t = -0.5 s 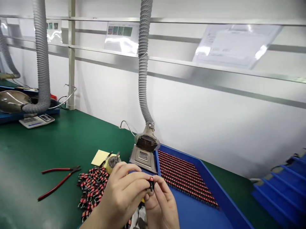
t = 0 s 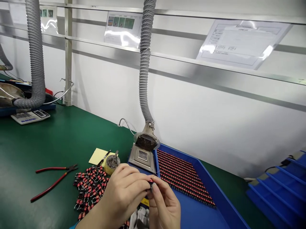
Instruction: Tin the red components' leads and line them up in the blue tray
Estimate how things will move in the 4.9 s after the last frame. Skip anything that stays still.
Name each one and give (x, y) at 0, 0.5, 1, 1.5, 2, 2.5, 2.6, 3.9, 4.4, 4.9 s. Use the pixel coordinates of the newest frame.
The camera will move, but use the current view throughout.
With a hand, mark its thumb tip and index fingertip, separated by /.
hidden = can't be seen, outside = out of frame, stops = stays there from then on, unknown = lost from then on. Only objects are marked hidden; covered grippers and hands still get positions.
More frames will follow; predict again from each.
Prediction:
red and black component with wire leads: (151, 184) (138, 190) (139, 183) (146, 190) (146, 202) (147, 196) (146, 195) (137, 190) stops
left hand: (147, 185)/(151, 188) (145, 181)/(150, 180) (124, 154)/(126, 157) (154, 203)/(154, 168) (155, 221)/(157, 173) (156, 214)/(156, 172) (157, 216)/(156, 172) (152, 189)/(150, 200) (149, 186)/(150, 197) (150, 186)/(151, 198)
right hand: (153, 184)/(152, 178) (144, 184)/(146, 182) (142, 182)/(143, 179) (153, 189)/(150, 177) (169, 181)/(165, 195) (157, 195)/(149, 193) (156, 191)/(152, 198) (152, 191)/(152, 197) (157, 195)/(158, 188) (154, 192)/(157, 186)

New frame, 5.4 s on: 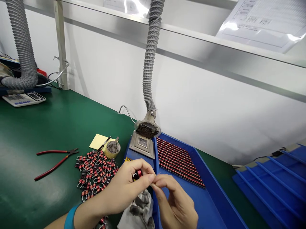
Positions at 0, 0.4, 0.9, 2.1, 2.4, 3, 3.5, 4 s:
red and black component with wire leads: (137, 174) (140, 180) (142, 185) stops
left hand: (155, 172)/(153, 182) (156, 178)/(156, 188) (156, 182)/(160, 190) (152, 178)/(156, 187) (156, 182)/(158, 192) stops
right hand: (153, 184)/(153, 190) (159, 184)/(154, 180) (164, 185)/(159, 184) (168, 186)/(166, 187) (160, 188)/(162, 187) (161, 187)/(160, 185) (160, 186)/(160, 184) (161, 188)/(161, 187)

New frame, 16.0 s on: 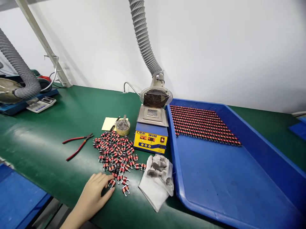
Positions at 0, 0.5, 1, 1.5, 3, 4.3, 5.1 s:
red and black component with wire leads: (112, 183) (112, 184) (131, 153) (154, 144) (152, 147) (140, 145) (138, 143)
left hand: (113, 186)/(115, 180) (113, 188)/(115, 182) (134, 168)/(132, 157) (158, 134)/(165, 133) (162, 158)/(165, 126) (156, 140)/(154, 154) (155, 137)/(153, 151)

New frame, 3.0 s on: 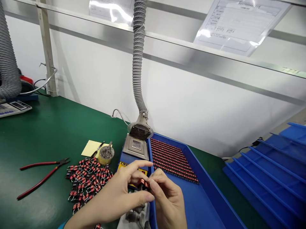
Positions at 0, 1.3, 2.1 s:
red and black component with wire leads: (144, 184) (134, 182) (133, 180)
left hand: (151, 196)/(153, 165) (148, 179)/(146, 192) (148, 176)/(145, 189)
right hand: (151, 179)/(147, 186) (153, 177)/(152, 188) (150, 182)/(150, 176)

